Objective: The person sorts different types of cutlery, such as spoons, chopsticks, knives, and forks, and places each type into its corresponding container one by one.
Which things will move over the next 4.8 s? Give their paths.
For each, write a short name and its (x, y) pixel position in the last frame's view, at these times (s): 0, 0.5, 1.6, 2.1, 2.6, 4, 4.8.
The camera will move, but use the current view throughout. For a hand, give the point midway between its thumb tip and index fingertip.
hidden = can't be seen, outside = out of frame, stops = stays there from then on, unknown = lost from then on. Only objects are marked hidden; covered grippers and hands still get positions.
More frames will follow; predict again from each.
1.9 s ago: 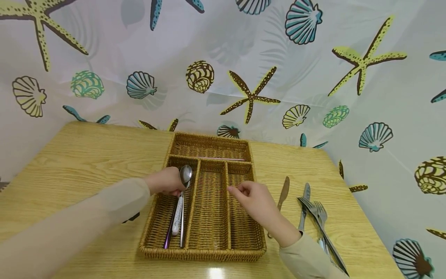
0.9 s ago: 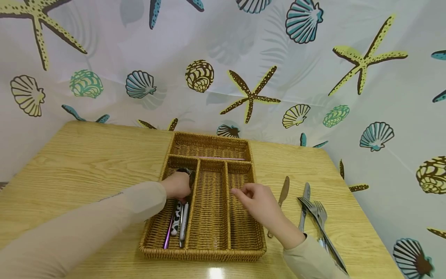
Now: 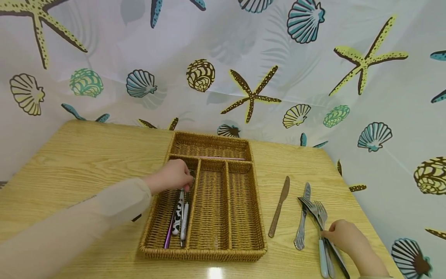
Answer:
black fork: (323, 232) (321, 231) (316, 221) (305, 216) (290, 210) (238, 206) (213, 205)
left hand: (192, 182) (192, 184) (193, 184) (196, 185) (200, 184) (237, 192) (217, 192)
right hand: (321, 231) (321, 235) (317, 228) (305, 219) (287, 211) (238, 204) (244, 199)

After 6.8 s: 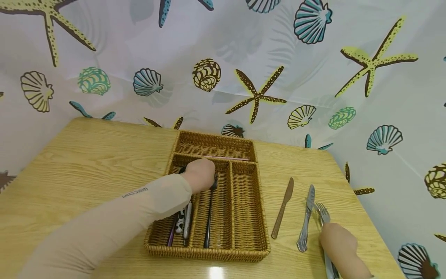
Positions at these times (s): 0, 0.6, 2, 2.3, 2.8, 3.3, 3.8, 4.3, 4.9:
silver fork: (325, 229) (313, 215) (273, 200) (260, 197) (240, 199) (225, 198) (220, 205) (218, 207) (217, 207)
left hand: (211, 178) (217, 179) (230, 178) (235, 181) (239, 188) (227, 186) (222, 195) (224, 190) (222, 189)
right hand: (322, 234) (310, 220) (269, 200) (257, 201) (239, 203) (245, 200) (249, 204) (267, 207) (323, 231)

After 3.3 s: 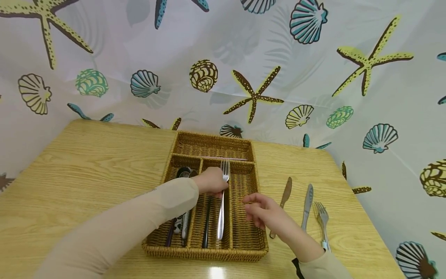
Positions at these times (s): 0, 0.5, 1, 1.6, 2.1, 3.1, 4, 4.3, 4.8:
silver fork: (223, 199) (219, 205) (216, 207) stops
silver fork: (325, 235) (325, 235) (325, 235) (325, 235) (325, 235) (327, 226) (296, 206) (288, 204) (273, 199)
left hand: (225, 187) (221, 195) (222, 190) (220, 190) (218, 191) (215, 188) (215, 186) (217, 184) (222, 179)
right hand: (243, 201) (247, 205) (265, 207) (322, 230) (322, 235) (321, 223) (293, 203) (286, 202) (272, 198)

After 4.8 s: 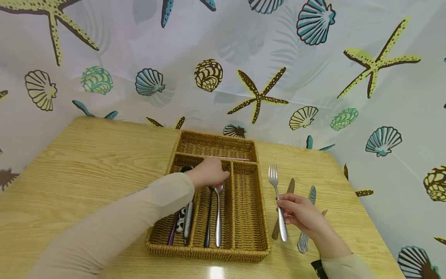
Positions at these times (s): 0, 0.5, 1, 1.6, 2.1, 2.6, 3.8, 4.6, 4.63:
silver fork: (279, 201) (254, 200) (240, 199) (222, 199) (220, 207) (220, 208) (221, 212) stops
fork with light blue handle: (323, 214) (323, 214) (323, 214) (323, 214) (323, 214) (323, 214) (321, 220) (304, 210) (303, 209)
left hand: (226, 179) (239, 183) (239, 185) (225, 189) (223, 197) (224, 193) (223, 183) stops
right hand: (275, 199) (253, 197) (240, 198) (250, 194) (254, 197) (292, 211) (317, 224) (301, 215) (300, 215)

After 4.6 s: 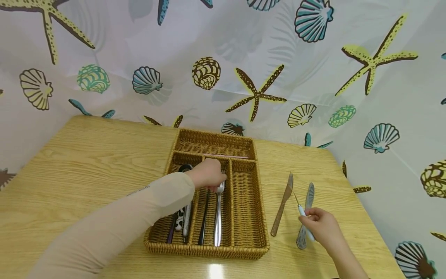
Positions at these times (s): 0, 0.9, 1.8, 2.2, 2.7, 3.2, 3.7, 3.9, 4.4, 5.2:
fork with light blue handle: (300, 207) (279, 201) (234, 195) (223, 200) (216, 206) (212, 208) stops
left hand: (222, 181) (224, 180) (233, 185) (224, 189) (221, 192) (220, 192) (222, 186) (220, 185) (220, 183) (229, 181)
right hand: (298, 212) (275, 210) (235, 205) (247, 200) (256, 203) (274, 219) (275, 223) (275, 223) (278, 217) (279, 208)

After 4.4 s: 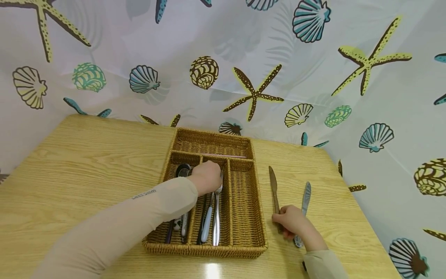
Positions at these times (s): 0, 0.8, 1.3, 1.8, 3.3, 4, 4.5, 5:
copper-colored knife: (276, 200) (281, 195) (285, 187) (275, 184) (250, 194) (244, 208) (241, 232) (243, 220)
left hand: (218, 182) (228, 180) (235, 180) (244, 178) (251, 188) (251, 196) (249, 204) (250, 195)
right hand: (276, 216) (277, 207) (283, 198) (275, 200) (256, 207) (270, 201) (275, 201) (298, 228)

